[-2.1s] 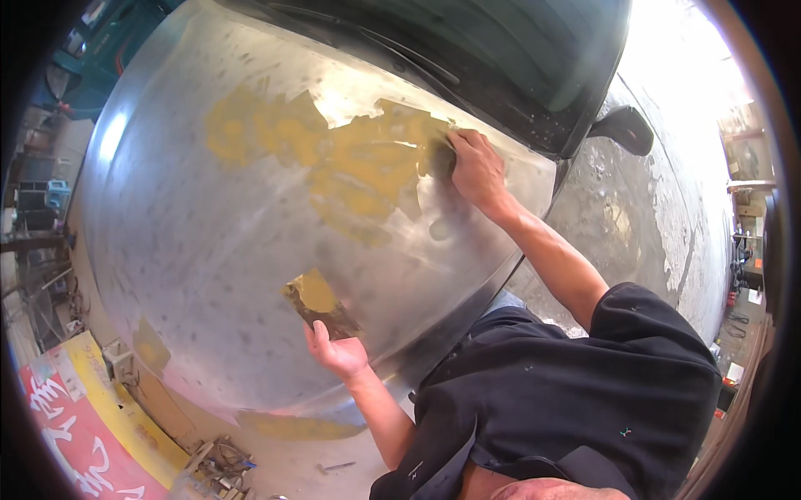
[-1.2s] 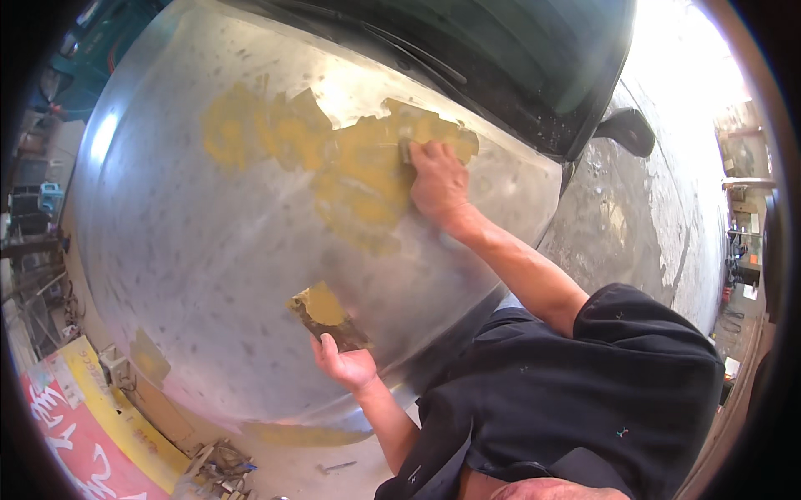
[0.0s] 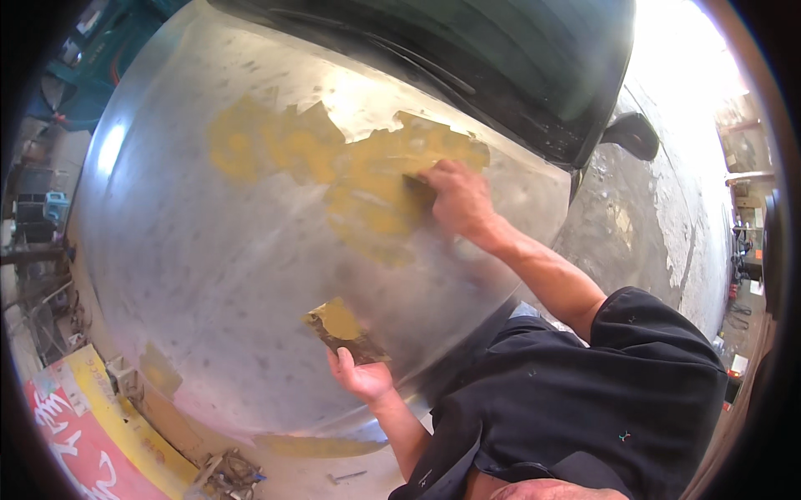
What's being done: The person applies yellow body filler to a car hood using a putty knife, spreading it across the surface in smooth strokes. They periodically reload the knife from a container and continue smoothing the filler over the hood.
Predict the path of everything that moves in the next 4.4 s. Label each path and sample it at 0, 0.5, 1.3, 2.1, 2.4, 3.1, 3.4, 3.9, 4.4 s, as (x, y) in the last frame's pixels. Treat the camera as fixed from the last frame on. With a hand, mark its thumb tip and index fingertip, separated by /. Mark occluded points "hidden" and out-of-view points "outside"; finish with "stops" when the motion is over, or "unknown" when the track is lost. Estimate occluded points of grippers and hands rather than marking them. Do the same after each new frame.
flat metal plate with a blob of yellow filler: (344, 330) (346, 329) (342, 326) (338, 321) (372, 333) (456, 339) (401, 351) (381, 325) (391, 325)
small flat putty knife: (419, 181) (398, 191) (458, 141) (468, 176) (486, 153) (492, 279) (479, 272) (453, 243) (458, 225)
left hand: (340, 350)/(332, 319) (342, 348)/(333, 320) (338, 345)/(330, 317) (335, 341)/(326, 314) (368, 353)/(362, 328) (449, 356)/(443, 331) (400, 372)/(389, 350) (379, 347)/(374, 327) (384, 345)/(379, 325)
right hand: (443, 187)/(420, 169) (423, 197)/(398, 181) (472, 157)/(456, 140) (479, 196)/(464, 178) (496, 171)/(481, 154) (495, 316)/(475, 326) (497, 280)/(475, 279) (470, 251)/(445, 245) (479, 235)/(457, 226)

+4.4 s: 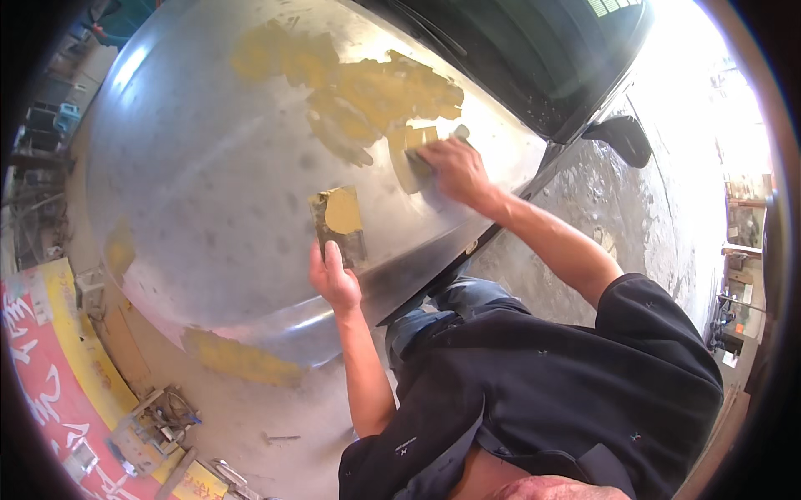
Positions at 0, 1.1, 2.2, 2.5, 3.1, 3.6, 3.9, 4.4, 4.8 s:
small flat putty knife: (424, 154) (456, 153) (447, 146) (428, 118) (424, 126) (464, 121) (440, 187) (464, 115) (482, 114)
right hand: (444, 168)/(423, 154) (468, 166)/(448, 150) (465, 153)/(450, 131) (439, 135)/(430, 122) (438, 148)/(419, 127) (475, 130)/(463, 117) (451, 198)/(438, 180) (476, 137)/(467, 112) (494, 130)/(483, 109)

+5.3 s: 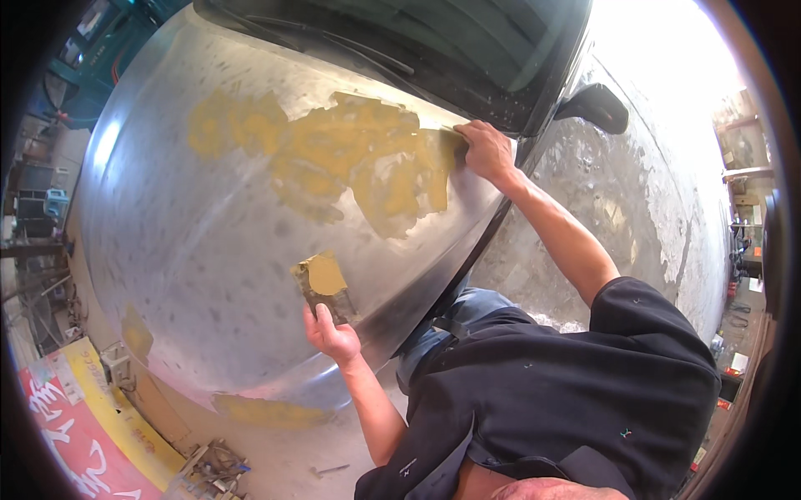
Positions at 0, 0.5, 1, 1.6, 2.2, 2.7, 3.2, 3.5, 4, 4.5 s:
small flat putty knife: (456, 132) (420, 123) (422, 128) (451, 154) (462, 143) (485, 135) (434, 194) (445, 213) (442, 192) (399, 219)
right hand: (468, 152)/(452, 135) (435, 147)/(419, 128) (436, 145)/(421, 129) (468, 166)/(452, 150) (476, 159)/(459, 143) (488, 153)/(477, 135) (452, 206)/(435, 189) (467, 221)/(446, 206) (462, 200)/(445, 190) (427, 223)/(400, 220)

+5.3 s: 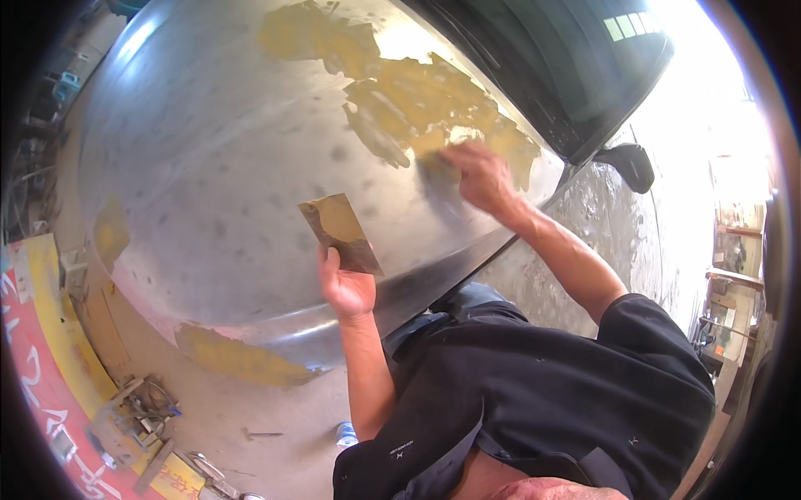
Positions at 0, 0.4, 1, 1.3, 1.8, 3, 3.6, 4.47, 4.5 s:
small flat putty knife: (439, 155) (425, 182) (436, 138) (424, 180) (434, 166) (423, 145) (387, 112) (388, 93) (386, 88)
right hand: (466, 166)/(443, 148) (452, 185)/(426, 172) (452, 158)/(428, 142) (442, 196)/(417, 180) (460, 179)/(437, 161) (438, 155)/(415, 141) (408, 119)/(382, 105) (412, 94)/(387, 82) (415, 87)/(390, 76)

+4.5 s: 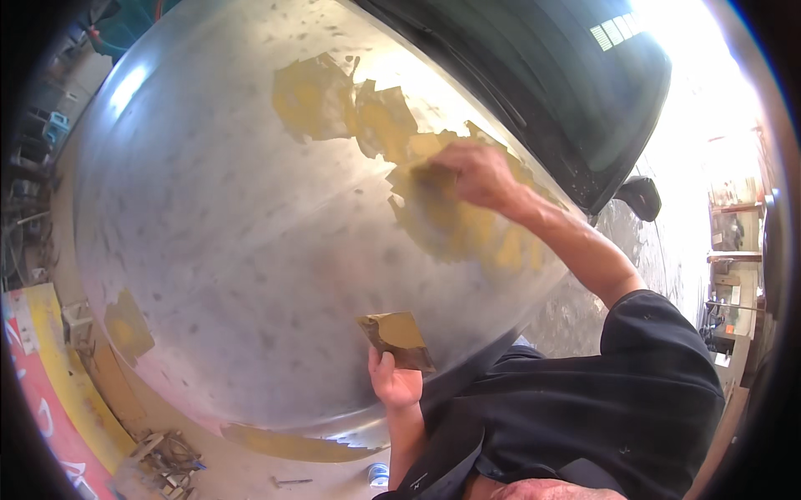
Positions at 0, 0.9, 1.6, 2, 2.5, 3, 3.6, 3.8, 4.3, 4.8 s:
flat metal plate with a blob of yellow filler: (397, 341) (391, 332) (385, 334) (385, 337) (383, 341) (381, 333) (377, 319) (383, 320) (473, 346) (524, 333)
small flat putty knife: (428, 165) (429, 153) (481, 211) (499, 194) (480, 206) (470, 204) (471, 178) (471, 244) (533, 318) (568, 289)
left hand: (384, 353)/(377, 326) (378, 347)/(374, 326) (374, 348)/(371, 323) (373, 350)/(370, 327) (372, 355)/(367, 330) (370, 347)/(369, 326) (365, 337)/(366, 319) (375, 338)/(373, 316) (467, 358)/(466, 333) (523, 353)/(512, 328)
right hand: (458, 164)/(432, 152) (455, 162)/(432, 154) (501, 228)/(483, 211) (511, 217)/(498, 193) (504, 214)/(489, 192) (486, 224)/(472, 204) (487, 199)/(473, 180) (485, 250)/(467, 234) (544, 336)/(529, 313) (574, 300)/(582, 292)

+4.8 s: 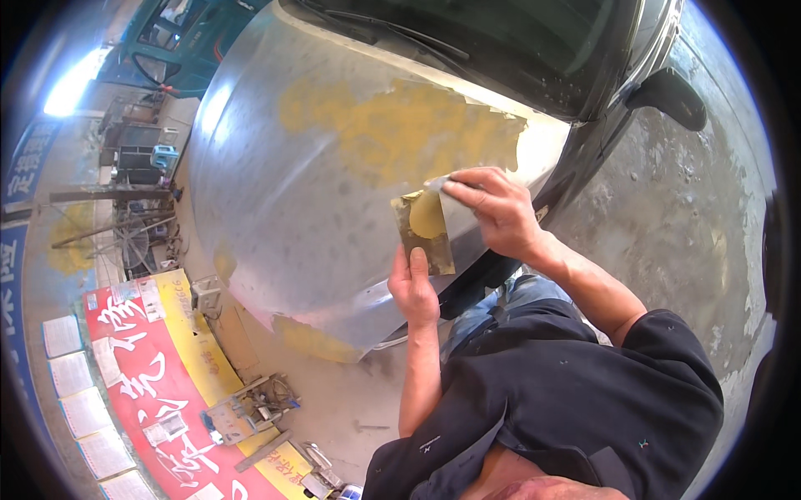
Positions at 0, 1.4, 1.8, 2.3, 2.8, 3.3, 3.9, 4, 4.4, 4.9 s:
flat metal plate with a blob of yellow filler: (424, 232) (381, 236) (379, 235) (378, 236) (377, 235) (377, 232) (374, 232) stops
small flat putty knife: (438, 182) (461, 118) (436, 178) (448, 128) (475, 114) (498, 104) (448, 172) (447, 182) (492, 112) (466, 190)
left hand: (416, 249)/(416, 229) (368, 245)/(374, 229) (368, 247)/(373, 229) (365, 244)/(372, 231) (365, 243)/(371, 228) (365, 242)/(370, 228) (363, 241)/(368, 226) stops
right hand: (475, 198)/(451, 182) (472, 132)/(460, 116) (453, 184)/(439, 170) (460, 141)/(448, 126) (488, 131)/(475, 116) (504, 120)/(494, 106) (459, 187)/(446, 170) (460, 195)/(445, 179) (502, 128)/(493, 113) (478, 199)/(464, 185)

